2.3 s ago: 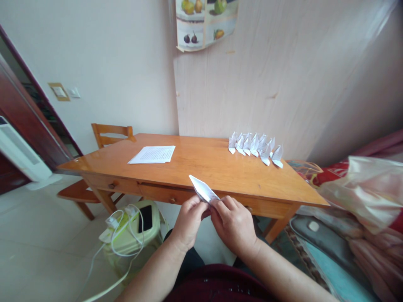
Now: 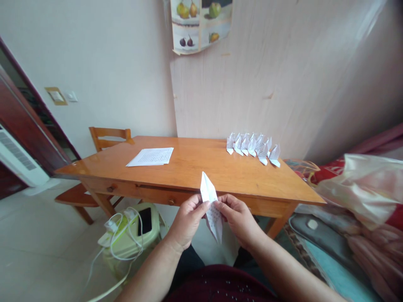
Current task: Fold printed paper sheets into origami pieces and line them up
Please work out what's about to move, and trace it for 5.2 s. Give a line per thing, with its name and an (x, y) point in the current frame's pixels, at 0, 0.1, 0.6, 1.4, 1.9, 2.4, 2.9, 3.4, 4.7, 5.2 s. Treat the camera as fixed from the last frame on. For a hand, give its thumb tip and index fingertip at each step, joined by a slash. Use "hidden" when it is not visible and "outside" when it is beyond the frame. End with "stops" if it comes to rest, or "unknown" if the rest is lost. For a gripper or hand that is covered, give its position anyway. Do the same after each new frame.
folded printed origami paper: (211, 204) (213, 204) (215, 204) (214, 203) (211, 208) (209, 211) (206, 211) (206, 212) (205, 212) (210, 217)
left hand: (212, 201)/(215, 196) (212, 200)/(214, 195) (214, 206)/(209, 204) (213, 209)/(211, 209) (211, 210)/(205, 197) (210, 214)/(209, 202) (207, 213)/(207, 212) (205, 214)/(206, 215) (207, 213)/(212, 214) (211, 221)/(217, 216)
right hand: (217, 201)/(218, 207) (218, 201)/(218, 207) (222, 201)/(221, 207) (221, 204)/(220, 210) (219, 207)/(218, 210) (217, 210)/(215, 213) (214, 214)/(214, 217) (214, 216)/(215, 223) (212, 218)/(213, 227) (216, 219)/(214, 224)

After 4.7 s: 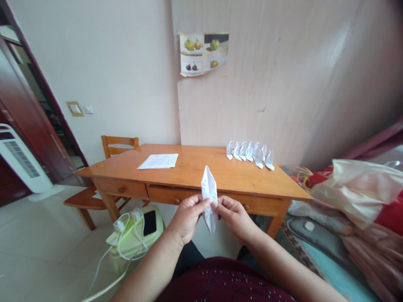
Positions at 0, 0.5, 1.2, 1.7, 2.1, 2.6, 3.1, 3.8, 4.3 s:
folded printed origami paper: (210, 199) (214, 203) (213, 209) (212, 187) (223, 177) (221, 178) stops
left hand: (211, 199)/(215, 202) (214, 205)/(219, 202) (213, 208)/(216, 208) (205, 191)/(206, 193) (217, 178)/(218, 179) (221, 176)/(219, 179) (213, 180)/(217, 181) (214, 182)/(214, 185) (215, 182)/(214, 185)
right hand: (215, 202)/(216, 212) (219, 204)/(217, 210) (217, 210)/(209, 209) (224, 185)/(220, 190) (232, 179)/(234, 183) (225, 182)/(224, 182) (225, 184)/(224, 188) stops

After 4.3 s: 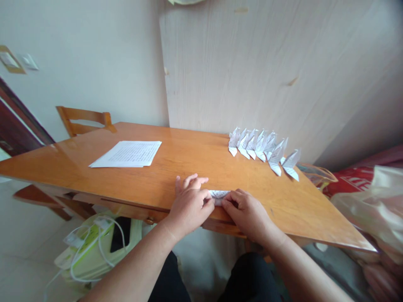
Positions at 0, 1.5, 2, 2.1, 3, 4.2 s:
left hand: (209, 200)/(207, 206) (209, 200)/(206, 205) (208, 199)/(213, 201) (208, 201)/(216, 203) (208, 206)/(216, 209) (205, 206)/(215, 208)
right hand: (225, 202)/(228, 210) (225, 201)/(229, 207) (226, 202)/(229, 204) (226, 202)/(229, 204) (234, 202)/(240, 206) (222, 204)/(225, 205)

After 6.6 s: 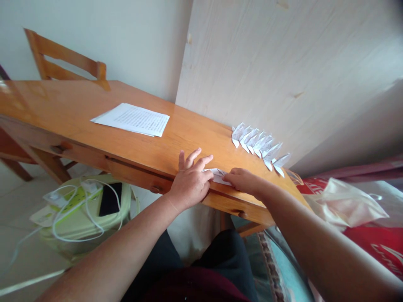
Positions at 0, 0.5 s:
left hand: (206, 180)/(211, 182) (219, 189)/(225, 186)

